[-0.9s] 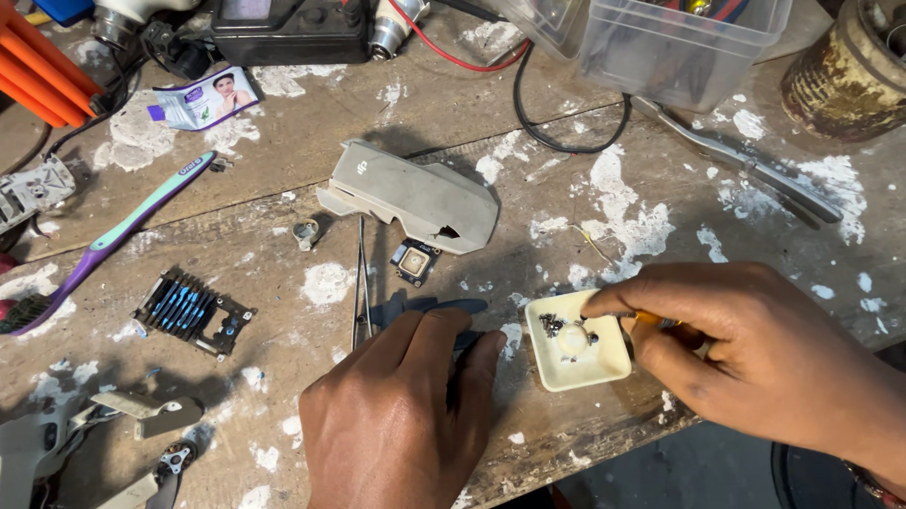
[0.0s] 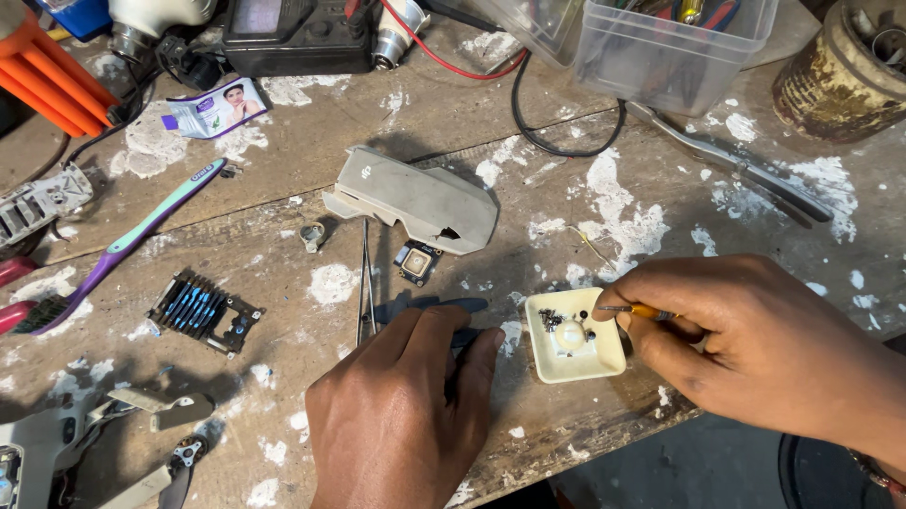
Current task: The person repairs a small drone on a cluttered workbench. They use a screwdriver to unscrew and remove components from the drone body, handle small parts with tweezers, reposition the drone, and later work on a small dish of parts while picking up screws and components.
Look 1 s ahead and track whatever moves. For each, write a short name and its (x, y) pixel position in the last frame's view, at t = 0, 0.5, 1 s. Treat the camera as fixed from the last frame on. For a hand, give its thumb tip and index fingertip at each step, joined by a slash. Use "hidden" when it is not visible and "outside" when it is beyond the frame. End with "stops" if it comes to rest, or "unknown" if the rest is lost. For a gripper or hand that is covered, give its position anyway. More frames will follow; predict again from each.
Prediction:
small orange-handled screwdriver: (641, 310) (622, 309) (601, 313)
right hand: (631, 340)/(604, 307) (617, 335)/(594, 315) (597, 337)/(574, 310)

